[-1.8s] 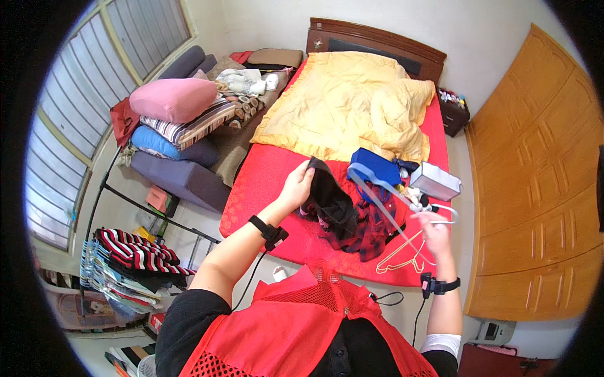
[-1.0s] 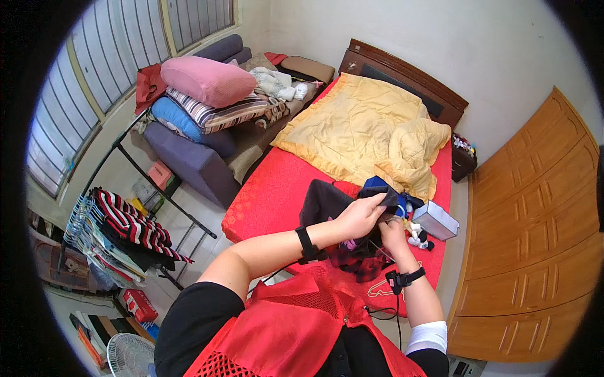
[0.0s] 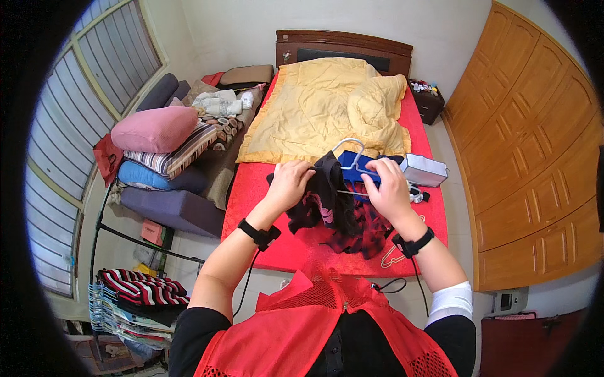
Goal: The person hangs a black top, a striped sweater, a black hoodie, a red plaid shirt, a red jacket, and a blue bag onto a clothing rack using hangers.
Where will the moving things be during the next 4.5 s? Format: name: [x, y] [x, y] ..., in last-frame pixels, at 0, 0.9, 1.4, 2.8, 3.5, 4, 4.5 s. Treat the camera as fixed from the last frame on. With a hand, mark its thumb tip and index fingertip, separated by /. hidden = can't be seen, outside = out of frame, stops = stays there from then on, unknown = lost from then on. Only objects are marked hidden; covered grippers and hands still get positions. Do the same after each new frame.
black hoodie with pink print: [323, 196] [288, 197] [274, 202] [254, 207] [254, 214] [258, 206] [256, 216]
light blue hanger: [353, 172] [308, 156] [269, 154] [222, 167] [245, 166] [242, 167] [240, 171]
left hand: [312, 173]/[310, 171] [263, 167]/[260, 166] [235, 166]/[234, 168] [223, 160]/[217, 169] [248, 164]/[241, 168] [245, 164]/[236, 171] [245, 168]/[238, 173]
right hand: [368, 173]/[372, 168] [324, 215]/[327, 208] [326, 177]/[324, 180] [302, 194]/[319, 181] [294, 194]/[294, 172] [309, 187]/[314, 186] [304, 183]/[307, 181]

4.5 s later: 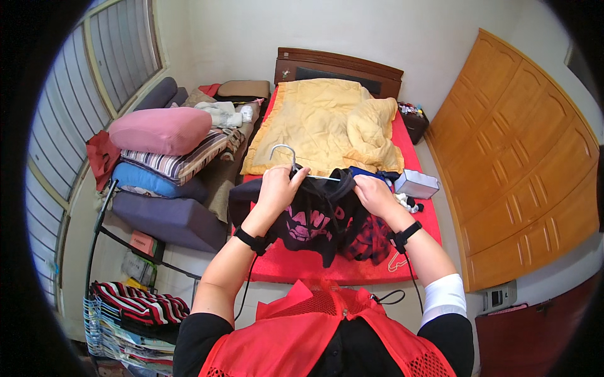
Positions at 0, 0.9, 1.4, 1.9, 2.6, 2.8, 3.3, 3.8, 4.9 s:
black hoodie with pink print: [310, 217] [318, 211] [318, 211] [321, 235] [308, 309] [297, 294] [283, 242] [283, 234] [285, 242]
light blue hanger: [298, 172] [317, 164] [324, 171] [322, 208] [299, 293] [290, 269] [282, 215] [281, 197] [281, 199]
red plaid shirt: [370, 240] [370, 240] [370, 240] [370, 240] [370, 240] [370, 240] [370, 240] [370, 240] [381, 212]
left hand: [306, 169]/[292, 176] [269, 180]/[262, 175] [269, 180]/[267, 174] [273, 217]/[271, 212] [255, 315]/[250, 309] [248, 288]/[244, 283] [250, 220]/[249, 218] [256, 200]/[254, 198] [341, 241]/[341, 238]
right hand: [355, 187]/[356, 185] [374, 178]/[377, 177] [378, 188]/[379, 187] [375, 223]/[379, 223] [356, 299]/[358, 295] [341, 273]/[342, 269] [314, 216]/[313, 213] [311, 203]/[310, 198] [381, 250]/[381, 248]

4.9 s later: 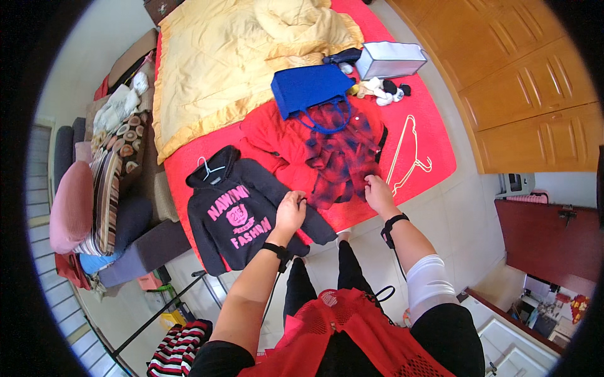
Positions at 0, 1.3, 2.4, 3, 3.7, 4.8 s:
red plaid shirt: [343, 162] [404, 143] hidden hidden hidden [384, 173]
left hand: [304, 201]/[303, 194] [352, 190]/[344, 182] [292, 200]/[291, 189] [186, 247]/[187, 229] [188, 235]/[188, 222] [275, 192]/[272, 191]
right hand: [367, 185]/[367, 179] [359, 193]/[357, 191] [356, 200]/[349, 190] [347, 178]/[342, 173] [405, 176]/[403, 168] [393, 190]/[394, 187]

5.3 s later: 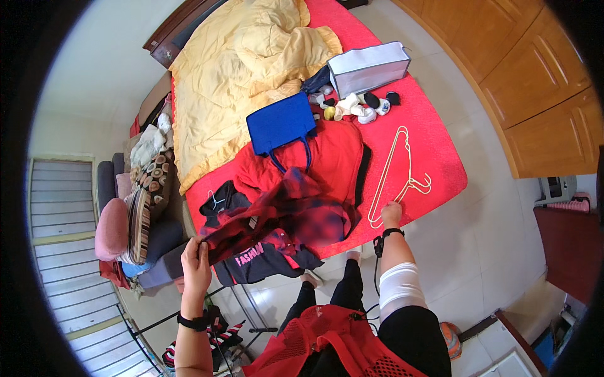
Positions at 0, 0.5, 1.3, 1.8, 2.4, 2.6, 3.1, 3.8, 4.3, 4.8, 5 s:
red plaid shirt: [281, 215] [272, 227] [206, 280] [190, 305] [190, 314] [193, 315] [179, 316] [189, 299] [191, 290] [198, 277] [198, 285]
pale yellow hanger: [398, 179] [412, 174] [251, 245] [211, 293] [214, 280] [217, 282] [230, 292] [162, 293] [159, 275] [156, 280] [154, 280]
left hand: [203, 242]/[206, 242] [196, 237]/[198, 233] [151, 238]/[156, 233] [136, 257]/[137, 248] [160, 285]/[155, 275] [165, 287]/[160, 277] [180, 319]/[165, 294] [150, 267]/[151, 263] [135, 268]/[137, 264] [134, 273]/[136, 269] [134, 275]/[136, 270]
right hand: [385, 206]/[386, 206] [411, 203]/[413, 196] [298, 268]/[292, 258] [218, 284]/[225, 280] [211, 263]/[216, 263] [213, 263]/[218, 263] [204, 260]/[211, 261] [175, 302]/[170, 292] [249, 293]/[229, 278] [257, 266]/[248, 248] [258, 266]/[255, 256]

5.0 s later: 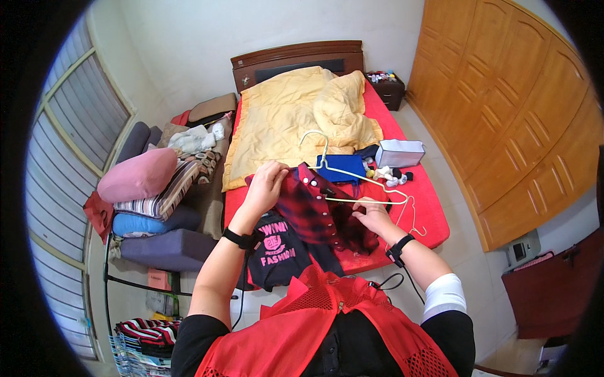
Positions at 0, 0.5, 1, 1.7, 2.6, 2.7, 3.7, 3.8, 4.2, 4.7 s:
red plaid shirt: [319, 209] [331, 208] [335, 201] [334, 197] [259, 222] [256, 223] [242, 252] [242, 257] [267, 293] [312, 329]
pale yellow hanger: [327, 173] [321, 174] [320, 162] [327, 154] [260, 171] [258, 172] [251, 201] [251, 206] [272, 258] [325, 324]
left hand: [287, 172]/[286, 171] [283, 172]/[283, 171] [283, 169]/[283, 167] [286, 163]/[286, 161] [213, 187]/[214, 185] [211, 187]/[211, 186] [193, 224]/[191, 220] [193, 230]/[191, 226] [217, 281]/[215, 278] [275, 345]/[272, 341]
right hand: [356, 214]/[357, 207] [389, 187]/[389, 183] [403, 161]/[404, 159] [359, 161]/[370, 159] [301, 193]/[304, 174] [301, 190]/[305, 169] [294, 206]/[303, 203] [294, 211]/[302, 208] [322, 261]/[331, 257] [374, 324]/[378, 319]

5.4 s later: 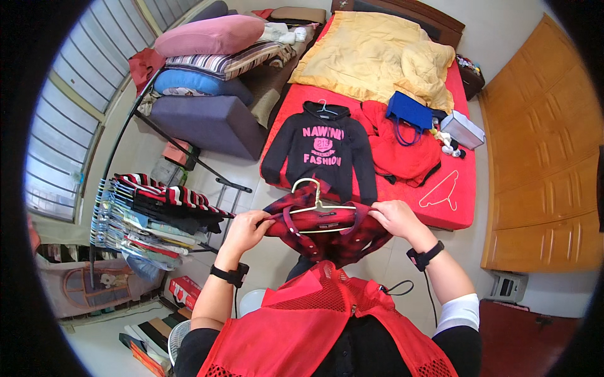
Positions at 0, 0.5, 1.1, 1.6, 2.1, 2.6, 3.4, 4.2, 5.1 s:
red plaid shirt: [326, 226] [315, 164] [321, 143] stops
pale yellow hanger: [319, 211] [312, 148] [321, 108] stops
red jacket with black trim: [398, 149] [398, 149] [398, 149] [398, 149] [398, 149] [398, 149] [406, 146] [428, 139] [416, 159]
left hand: [272, 222]/[269, 219] [274, 148]/[271, 149] [295, 108]/[290, 109] [305, 113]/[304, 108] [363, 147]/[364, 146] [397, 174]/[400, 172] [410, 181]/[410, 175] [446, 133]/[449, 123] [430, 129]/[427, 125]
right hand: [371, 214]/[374, 213] [351, 146]/[358, 148] [355, 112]/[355, 110] [353, 120]/[353, 114] [396, 170]/[399, 165] [419, 192]/[422, 191] [413, 187]/[411, 181] [452, 131]/[454, 129] [431, 171]/[439, 168]

